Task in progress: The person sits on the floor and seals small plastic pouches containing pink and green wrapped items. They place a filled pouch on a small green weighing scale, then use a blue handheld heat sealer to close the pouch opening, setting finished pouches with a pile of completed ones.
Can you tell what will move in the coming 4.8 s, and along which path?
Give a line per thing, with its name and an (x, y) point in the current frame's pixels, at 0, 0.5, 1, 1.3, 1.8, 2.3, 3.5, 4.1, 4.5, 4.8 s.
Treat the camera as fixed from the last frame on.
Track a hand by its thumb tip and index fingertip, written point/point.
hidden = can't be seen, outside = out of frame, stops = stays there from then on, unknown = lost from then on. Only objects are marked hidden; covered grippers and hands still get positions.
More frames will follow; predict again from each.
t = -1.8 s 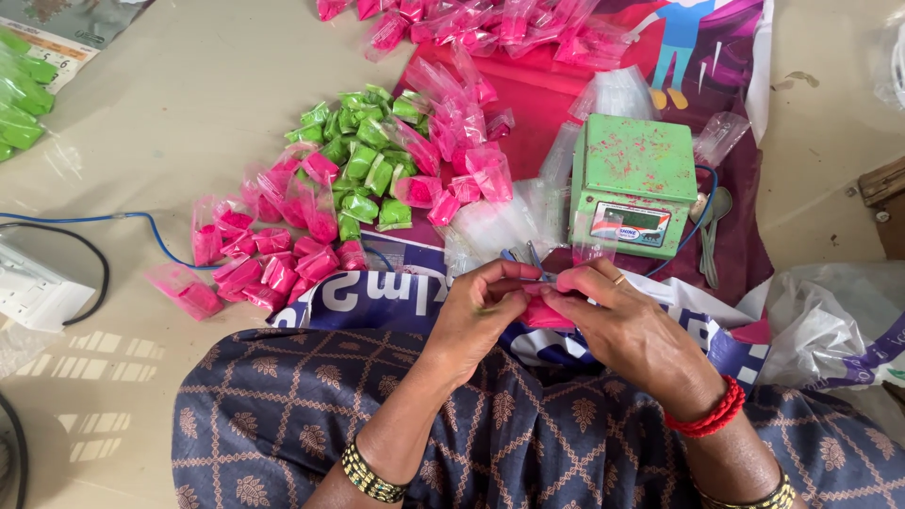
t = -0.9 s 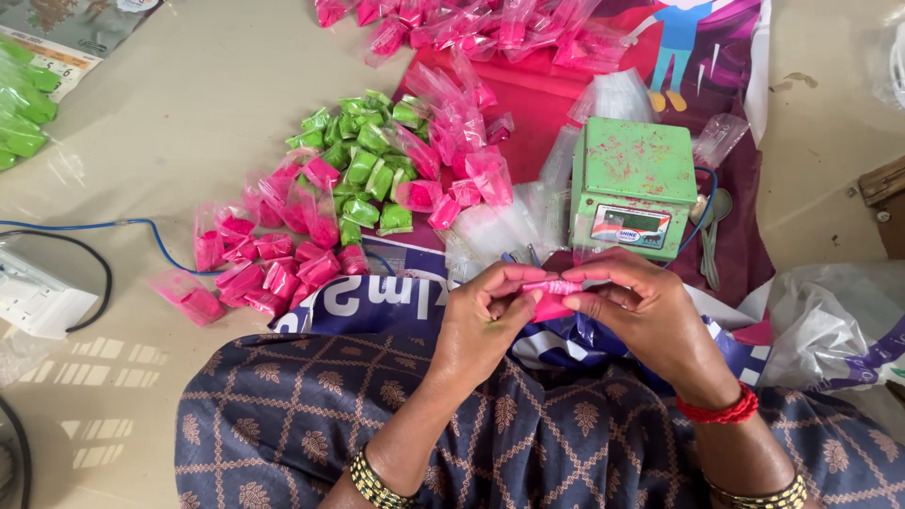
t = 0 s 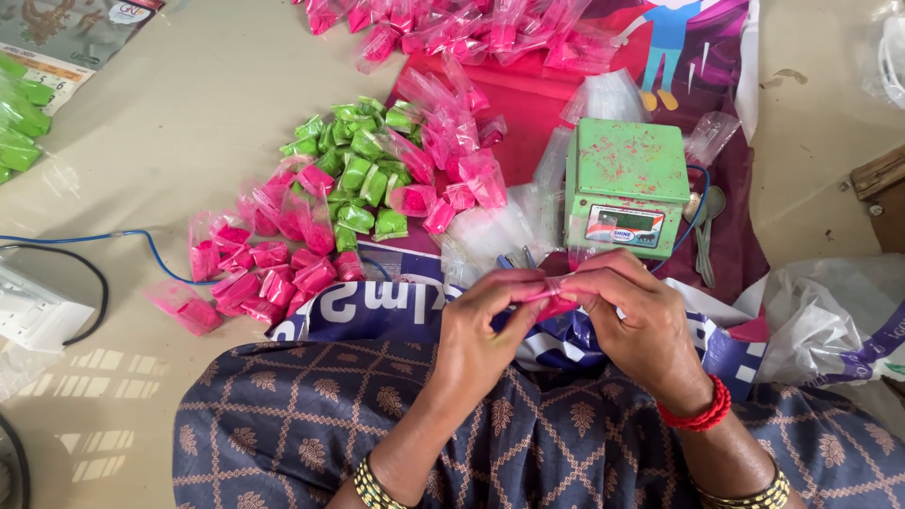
pink powder pouch: (554, 300) (539, 289) (462, 259) (447, 256) (425, 260) (488, 305) (509, 313) (509, 309) (422, 214) (344, 207)
blue stapler-like sealer: (515, 262) (515, 262) (515, 262) (508, 279) (533, 296) (544, 360) (547, 383) (558, 367) (549, 282) (542, 299)
left hand: (541, 303)/(541, 285) (540, 321)/(539, 311) (478, 273)/(472, 266) (466, 274)/(460, 263) (460, 280)/(451, 278) (506, 333)/(505, 322) (519, 355)/(525, 335) (520, 329)/(515, 321) (422, 223)/(422, 221) (334, 203)/(332, 203)
right hand: (574, 291)/(569, 281) (579, 299)/(568, 288) (558, 269)/(558, 261) (502, 295)/(535, 265) (568, 268)/(544, 267) (569, 305)/(549, 321) (565, 320)/(559, 330) (573, 301)/(557, 325) (548, 296)/(572, 263) (548, 318)/(559, 287)

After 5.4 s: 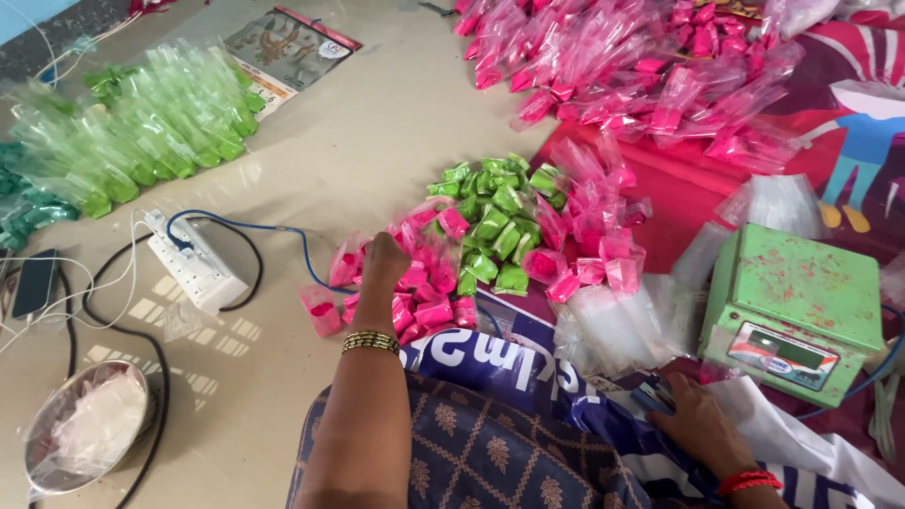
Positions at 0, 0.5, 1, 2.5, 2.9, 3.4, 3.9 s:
pink powder pouch: (443, 269) (445, 272) (460, 253) (632, 347) (619, 356) (608, 368) (604, 374)
left hand: (396, 250)/(391, 245) (453, 263)/(449, 251) (461, 238)/(458, 237) (615, 365)/(615, 351) (608, 359)/(616, 353) (591, 360)/(596, 351) (595, 364)/(598, 357)
right hand: (651, 414)/(672, 376) (651, 414)/(670, 380) (645, 414)/(661, 381) (622, 375)/(621, 344) (620, 373)/(619, 354) (627, 370)/(620, 363) (607, 375)/(609, 369)

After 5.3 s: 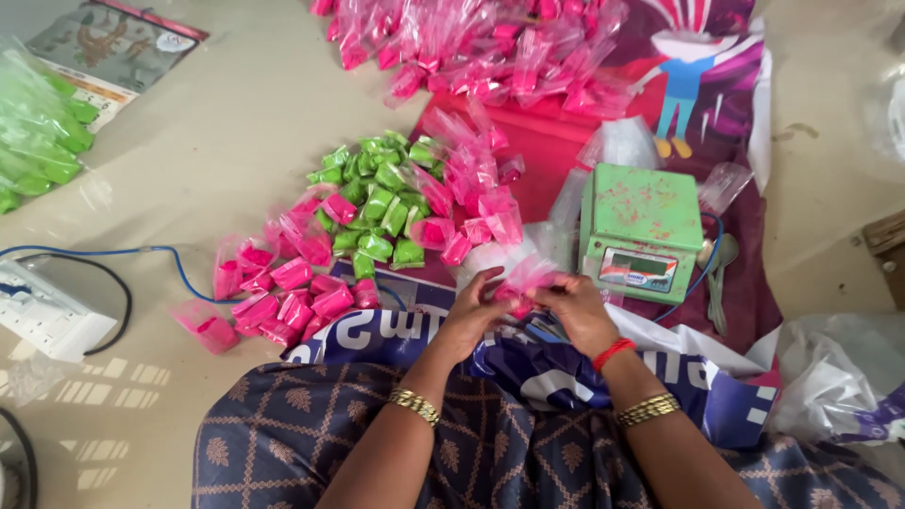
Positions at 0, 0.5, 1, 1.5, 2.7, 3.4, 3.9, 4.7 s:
pink powder pouch: (523, 290) (523, 297) (529, 296) (529, 304) (531, 299) (525, 308) stops
left hand: (513, 298)/(507, 271) (524, 308)/(515, 284) (528, 309)/(517, 286) (537, 316)/(527, 292) (524, 313)/(517, 285) (512, 312)/(510, 302) (515, 313)/(513, 307) (520, 307)/(517, 299)
right hand: (531, 294)/(526, 290) (558, 289)/(568, 252) (543, 310)/(565, 270) (546, 302)/(547, 291) (529, 279)/(532, 273) (513, 298)/(514, 291) (520, 304)/(521, 297) (522, 304)/(521, 293)

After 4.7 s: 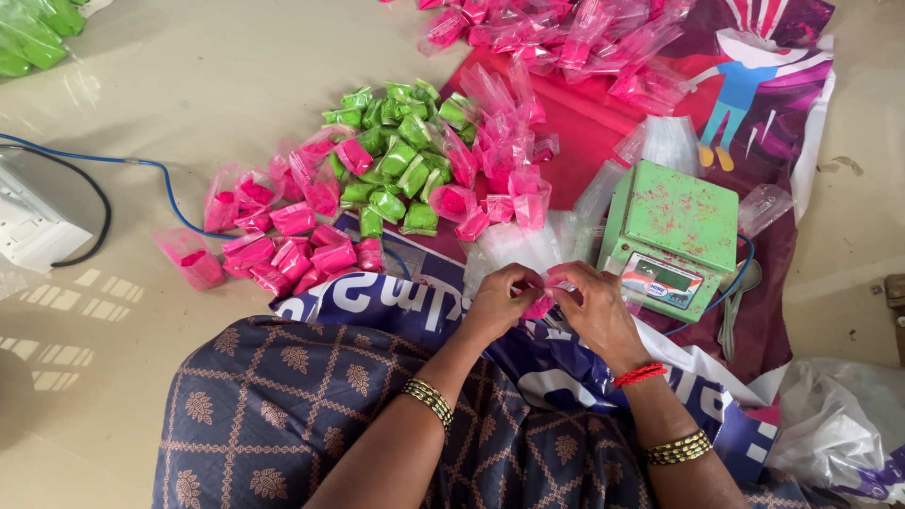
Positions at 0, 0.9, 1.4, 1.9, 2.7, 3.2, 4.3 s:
left hand: (541, 292)/(539, 284) (530, 303)/(529, 292) (544, 298)/(543, 287) (551, 293)/(557, 273) (556, 276)/(562, 275) (544, 264)/(543, 271) (544, 267)/(545, 273)
right hand: (550, 291)/(551, 280) (557, 287)/(555, 282) (563, 284)/(560, 278) (577, 282)/(569, 276) (563, 303)/(576, 280) (557, 291)/(570, 272) (558, 288)/(576, 273)

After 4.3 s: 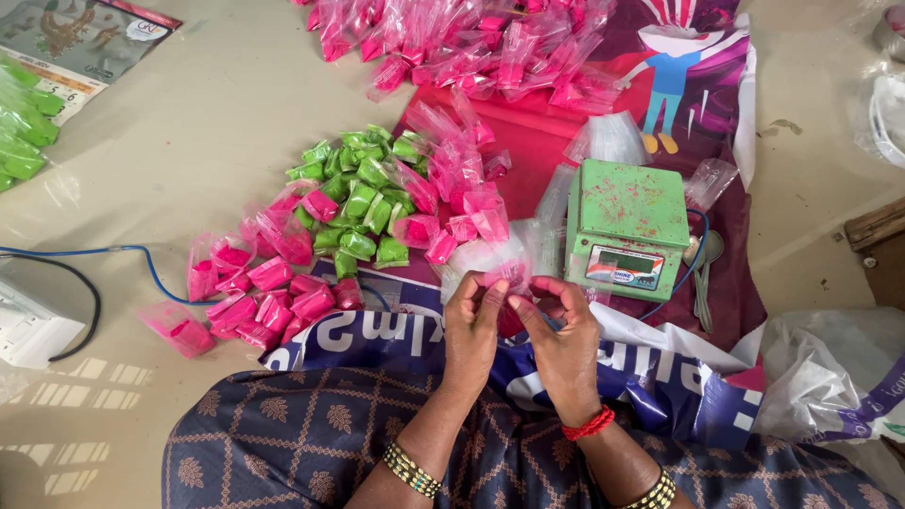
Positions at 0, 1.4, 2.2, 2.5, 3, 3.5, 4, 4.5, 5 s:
pink powder pouch: (509, 301) (507, 307) (519, 322) (511, 311) (494, 303) (516, 322) (510, 316) (495, 301) (510, 308)
left hand: (501, 282)/(503, 288) (500, 283)/(504, 287) (518, 291)/(518, 294) (503, 284)/(507, 290) (482, 272)/(484, 271) (506, 286)/(511, 283) (501, 279)/(509, 280) (479, 266)/(483, 267) (495, 273)/(501, 269)
right hand: (516, 300)/(532, 283) (519, 301)/(525, 294) (542, 286)/(543, 283) (517, 306)/(533, 294) (509, 320)/(514, 305) (531, 301)/(531, 286) (529, 296)/(532, 288) (512, 316)/(519, 303) (521, 303)/(525, 295)

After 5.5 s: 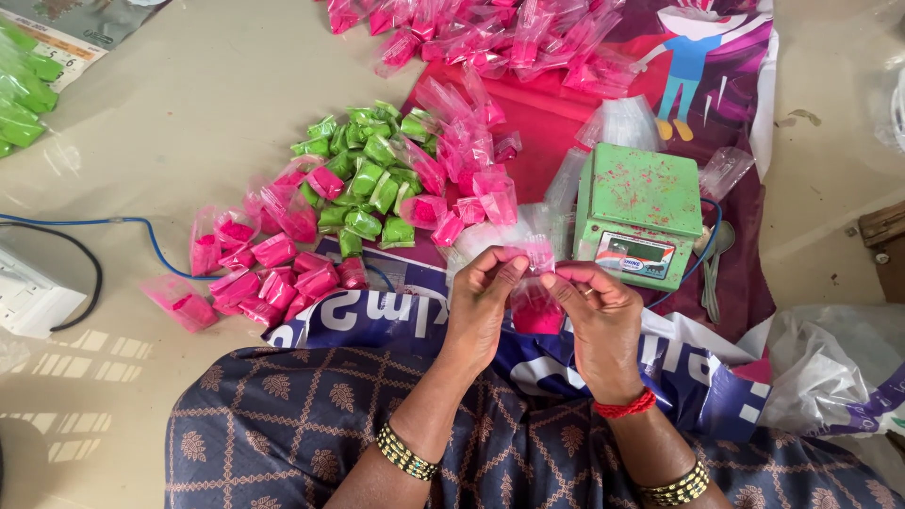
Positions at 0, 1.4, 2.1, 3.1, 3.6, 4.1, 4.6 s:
pink powder pouch: (534, 297) (555, 295) (544, 296) (543, 291) (535, 290) (522, 286) (503, 288)
left hand: (520, 261)/(528, 261) (560, 312)/(563, 290) (545, 296)/(548, 291) (543, 292)/(546, 288) (529, 280)/(533, 281) (523, 289)/(520, 285) (497, 279)/(497, 276)
right hand: (548, 284)/(553, 271) (580, 276)/(584, 260) (562, 273)/(563, 260) (560, 277)/(559, 258) (546, 294)/(545, 275) (534, 290)/(532, 278) (515, 288)/(517, 280)

